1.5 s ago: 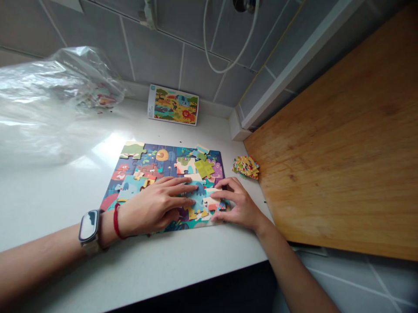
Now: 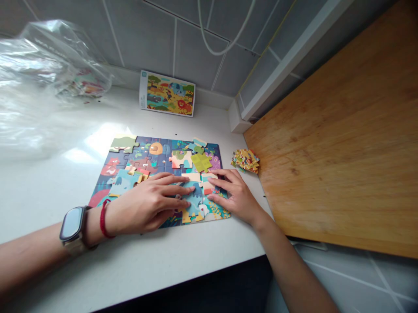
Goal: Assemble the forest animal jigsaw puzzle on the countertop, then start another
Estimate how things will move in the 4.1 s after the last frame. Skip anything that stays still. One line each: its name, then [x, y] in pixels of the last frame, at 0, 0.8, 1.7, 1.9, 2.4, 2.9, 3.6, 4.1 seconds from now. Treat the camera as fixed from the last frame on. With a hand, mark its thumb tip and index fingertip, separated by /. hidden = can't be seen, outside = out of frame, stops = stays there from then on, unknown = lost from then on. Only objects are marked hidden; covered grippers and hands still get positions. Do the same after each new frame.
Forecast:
cream, pink and teal puzzle piece: [208, 183] [217, 179] [214, 183] [212, 185] [211, 187] [210, 187] [211, 187] [219, 182]
right hand: [208, 197]/[205, 181] [224, 178]/[219, 168] [216, 184]/[219, 177] [213, 187]/[217, 188] [208, 192]/[206, 182] [205, 196]/[205, 182] [208, 197]/[208, 179] [222, 180]/[220, 173]

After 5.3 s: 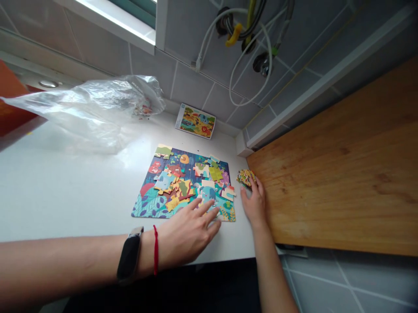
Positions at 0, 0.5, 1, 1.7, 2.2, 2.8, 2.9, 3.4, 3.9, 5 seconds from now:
light blue puzzle piece: [164, 181] hidden hidden [222, 192] [221, 199] [218, 202] stops
left hand: [210, 232]/[217, 220] [173, 186]/[172, 178] [180, 179]/[180, 175] [218, 194]/[220, 195] [207, 215]/[217, 211] [205, 214]/[218, 209] [206, 213]/[218, 209] [208, 212]/[219, 210] [208, 216]/[215, 208] [189, 182]/[195, 178]
right hand: [243, 187]/[248, 177] [245, 190]/[245, 183] [229, 204]/[224, 200] [226, 207]/[222, 197] [227, 205]/[223, 200] [222, 208]/[219, 201] [222, 208]/[218, 202] [221, 209]/[219, 203] [233, 200]/[226, 195] [233, 201]/[226, 200]

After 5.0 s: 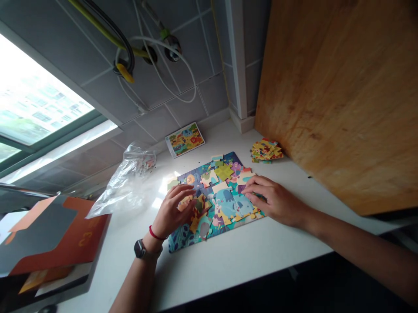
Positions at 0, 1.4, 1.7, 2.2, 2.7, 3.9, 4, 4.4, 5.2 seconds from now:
pile of yellow puzzle pieces: [266, 150] [266, 150] [266, 150] [266, 150] [262, 152] [274, 169] [273, 167] [258, 152] [260, 154]
left hand: [195, 201]/[197, 194] [198, 205]/[198, 195] [198, 205]/[198, 194] [198, 205]/[198, 195] [202, 208]/[206, 200] [202, 212]/[207, 208] stops
right hand: [247, 193]/[241, 196] [248, 193]/[240, 196] [248, 194]/[241, 195] [253, 186]/[244, 185] [259, 163]/[259, 143] [283, 209]/[278, 189] [280, 205]/[277, 186] [260, 174]/[259, 159] [259, 174]/[267, 157]

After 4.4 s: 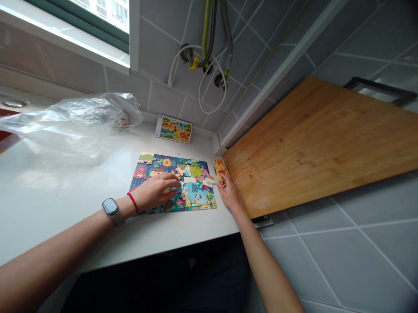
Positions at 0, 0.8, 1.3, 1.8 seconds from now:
right hand: [219, 184]/[221, 175] [218, 184]/[226, 177] [228, 192]/[232, 186] [218, 183]/[225, 177]

